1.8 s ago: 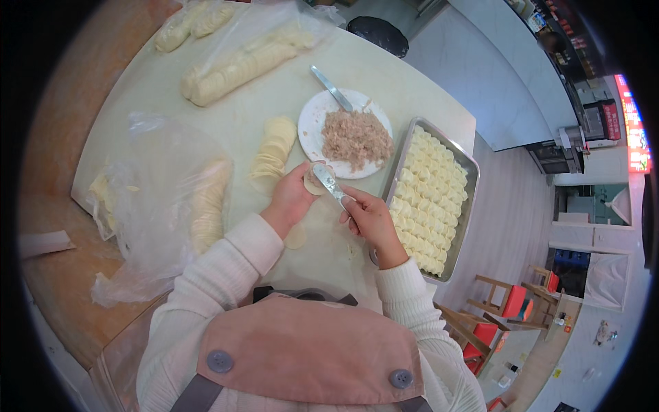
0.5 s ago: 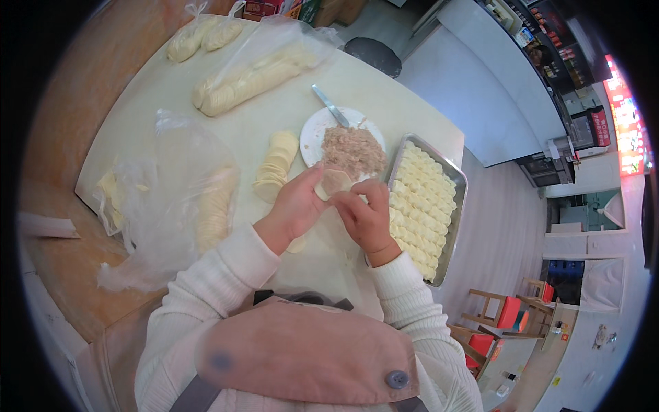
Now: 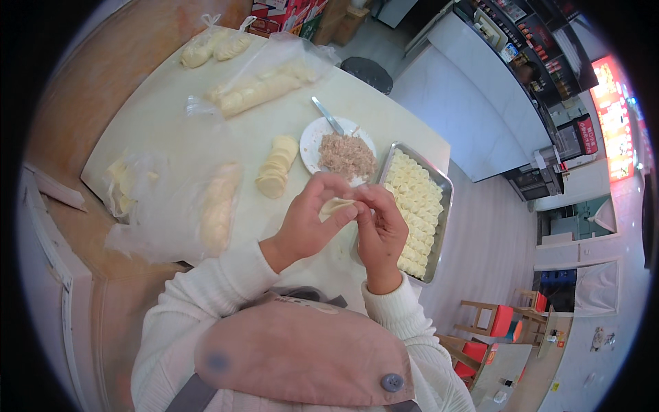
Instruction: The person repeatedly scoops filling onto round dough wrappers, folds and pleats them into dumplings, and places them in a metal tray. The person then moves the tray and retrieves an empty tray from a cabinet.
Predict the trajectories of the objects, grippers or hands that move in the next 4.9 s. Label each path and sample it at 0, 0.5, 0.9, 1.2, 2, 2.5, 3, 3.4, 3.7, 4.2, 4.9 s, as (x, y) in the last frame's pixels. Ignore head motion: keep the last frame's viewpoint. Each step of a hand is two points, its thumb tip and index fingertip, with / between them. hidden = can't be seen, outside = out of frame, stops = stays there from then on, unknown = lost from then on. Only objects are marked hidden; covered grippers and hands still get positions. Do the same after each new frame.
round dough wrapper / dumpling: (338, 207) (360, 243) (358, 261) (353, 260) (352, 221) (345, 212) (358, 229) (355, 222) (356, 213) (433, 185) hidden
round dough wrapper / dumpling: (293, 234) (293, 234) (293, 234) (293, 234) (293, 234) (293, 234) (293, 234) (293, 234) (293, 234) (293, 234) (303, 192)
left hand: (350, 205)/(352, 193) (365, 237)/(383, 226) (356, 239)/(384, 238) (351, 240)/(373, 244) (344, 232)/(336, 214) (338, 213)/(337, 227) (345, 227)/(337, 246) (364, 250)/(365, 222) (356, 229)/(361, 196) (290, 251)/(294, 232) (282, 185)/(296, 184)
right hand: (353, 206)/(357, 192) (373, 240)/(365, 212) (373, 243)/(335, 221) (369, 237)/(336, 221) (375, 209)/(356, 206) (360, 220)/(346, 207) (363, 240)/(357, 235) (366, 228)/(368, 220) (361, 212)/(363, 202) (431, 182)/(430, 184) (415, 172)/(418, 169)

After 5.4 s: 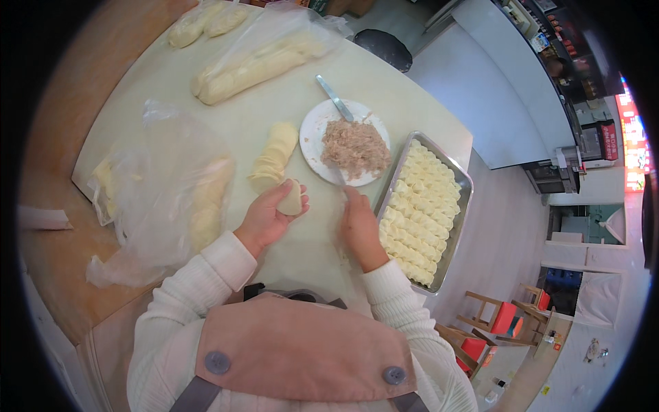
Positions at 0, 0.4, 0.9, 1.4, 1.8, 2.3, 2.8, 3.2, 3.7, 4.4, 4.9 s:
flat metal filling spatula: (339, 180) (359, 188) (327, 206) (325, 198) (347, 185) (345, 192) hidden hidden hidden hidden hidden
round dough wrapper / dumpling: (290, 198) (314, 193) (310, 184) (317, 180) (318, 189) (319, 185) (329, 195) (334, 221) (338, 256) (345, 320) (344, 305)
left hand: (285, 182)/(296, 182) (307, 179)/(319, 183) (298, 173)/(311, 172) (300, 165)/(320, 166) (309, 175)/(318, 176) (309, 172)/(324, 169) (317, 176)/(335, 173) (331, 215)/(349, 207) (364, 284)/(377, 264) (348, 295)/(383, 290) (343, 278)/(379, 265)
right hand: (347, 206)/(348, 185) (370, 205)/(366, 190) (344, 226)/(337, 208) (344, 216)/(338, 202) (357, 209)/(355, 191) (347, 199)/(346, 178) (342, 219)/(339, 214) (349, 218)/(355, 207) (360, 272)/(366, 250) (359, 303)/(314, 267) (359, 293)/(324, 251)

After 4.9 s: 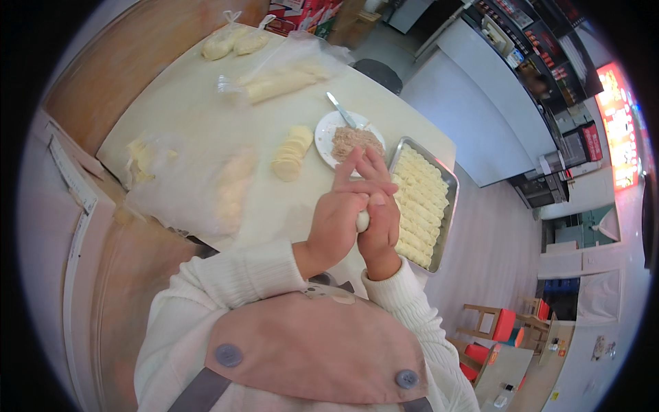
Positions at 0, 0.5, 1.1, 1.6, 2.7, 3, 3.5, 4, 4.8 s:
round dough wrapper / dumpling: (362, 219) (369, 208) (363, 195) (375, 207) (449, 184) (439, 182) hidden hidden hidden
round dough wrapper / dumpling: hidden hidden hidden hidden hidden hidden (266, 178) (296, 175) (325, 182)
left hand: (361, 197)/(385, 194) (358, 213)/(354, 197) (356, 193)/(349, 211) (362, 204)/(359, 212) (282, 187)/(278, 183) (282, 182)/(275, 180) (258, 178)/(259, 176) (292, 170)/(300, 168) (318, 170)/(327, 172)
right hand: (374, 201)/(347, 179) (392, 197)/(375, 195) (372, 202)/(360, 198) (383, 212)/(372, 213) (449, 180)/(448, 185) (441, 179)/(440, 182) (419, 177)/(419, 174) (356, 197)/(355, 181) (361, 192)/(356, 180)

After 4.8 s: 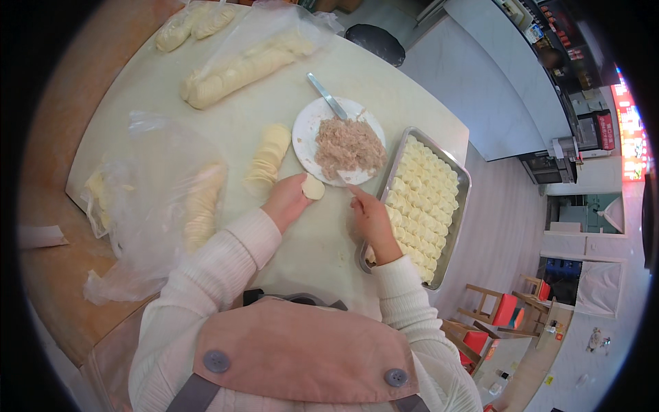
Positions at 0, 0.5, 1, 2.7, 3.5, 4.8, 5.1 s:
flat metal filling spatula: (347, 185) (325, 196) hidden hidden (334, 192) stops
round dough wrapper / dumpling: (312, 186) (309, 187) (318, 180) (344, 299) (349, 244) (360, 267) (355, 259)
left hand: (302, 173)/(314, 173) (294, 171)/(312, 170) (308, 165)/(319, 161) (342, 277)/(382, 263) (352, 279)/(358, 221) (359, 293)/(365, 276) (368, 288)/(373, 246)
right hand: (355, 202)/(348, 186) (342, 212)/(334, 202) (332, 195)/(333, 178) (358, 285)/(316, 255) (385, 229)/(353, 220) (364, 284)/(371, 268) (368, 269)/(377, 258)

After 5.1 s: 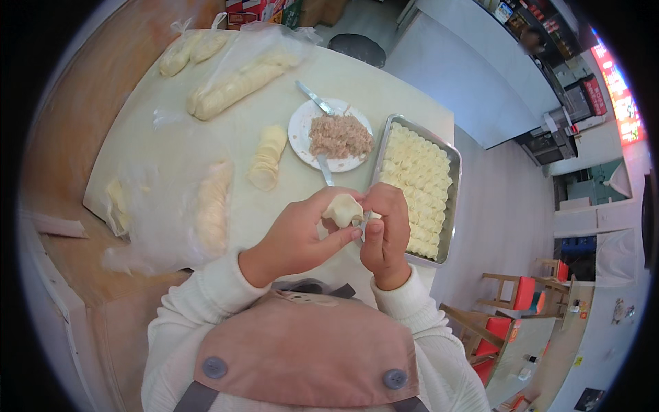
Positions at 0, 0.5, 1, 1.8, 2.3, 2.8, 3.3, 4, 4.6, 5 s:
round dough wrapper / dumpling: (343, 210) (403, 189) (447, 163) hidden hidden hidden hidden hidden hidden hidden
round dough wrapper: hidden hidden hidden (256, 177) (243, 198) (258, 212) stops
large plastic bag of stacked wrappers: (243, 80) (243, 80) (243, 80) (243, 80) (243, 80) (243, 80) (243, 80) (243, 80) (248, 68) (262, 60)
open clear plastic bag with wrappers: (175, 208) (175, 208) (175, 208) (175, 208) (175, 208) (175, 208) (161, 192) (174, 204) (174, 216) (174, 216)
left hand: (357, 235)/(358, 198) (298, 199)/(298, 193) (268, 193)/(259, 195) (260, 186)/(254, 184) (233, 191)/(241, 190) (256, 207)/(256, 194) (246, 136)/(238, 117) (196, 152)/(187, 152) (212, 92)/(190, 93) (239, 92)/(216, 93)
right hand: (355, 215)/(360, 204) (410, 182)/(405, 184) (449, 160)/(449, 163) (435, 171)/(433, 171) (327, 196)/(333, 178) (443, 257)/(449, 255) (446, 249)/(447, 249) (442, 251)/(444, 252) (443, 263)/(445, 256) (443, 265)/(444, 260)

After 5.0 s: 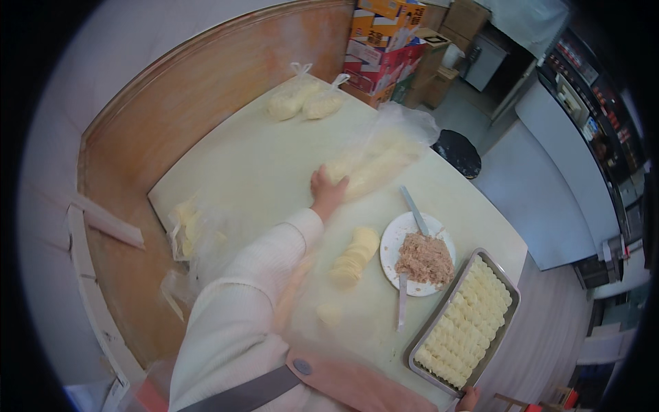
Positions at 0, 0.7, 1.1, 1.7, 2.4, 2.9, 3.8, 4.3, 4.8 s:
round dough wrapper: (329, 314) (329, 314) (329, 314) (329, 314) (329, 314) (329, 314) (340, 316) (345, 317) (339, 324)
metal tray of dumplings: (465, 321) (459, 331) (448, 298) (270, 208) (245, 171) stops
large plastic bag of stacked wrappers: (378, 160) (379, 176) stops
open clear plastic bag with wrappers: (237, 263) (248, 260) (246, 268) (265, 300) (249, 301) (258, 303) (255, 297) stops
left hand: (344, 178)/(320, 165) (238, 215)/(228, 206) (249, 230)/(233, 220) (277, 264)/(252, 253) (269, 265)/(246, 257) (268, 259)/(241, 253) (338, 336)/(339, 328) (341, 314)/(341, 307) (323, 204)/(321, 207)
right hand: (464, 388)/(466, 384) (454, 396)/(460, 391) (467, 382)/(471, 368) (326, 260)/(328, 256) (249, 234)/(240, 238) (369, 333)/(366, 328) (402, 353)/(401, 349) (388, 368)/(396, 358) (417, 363)/(426, 354)

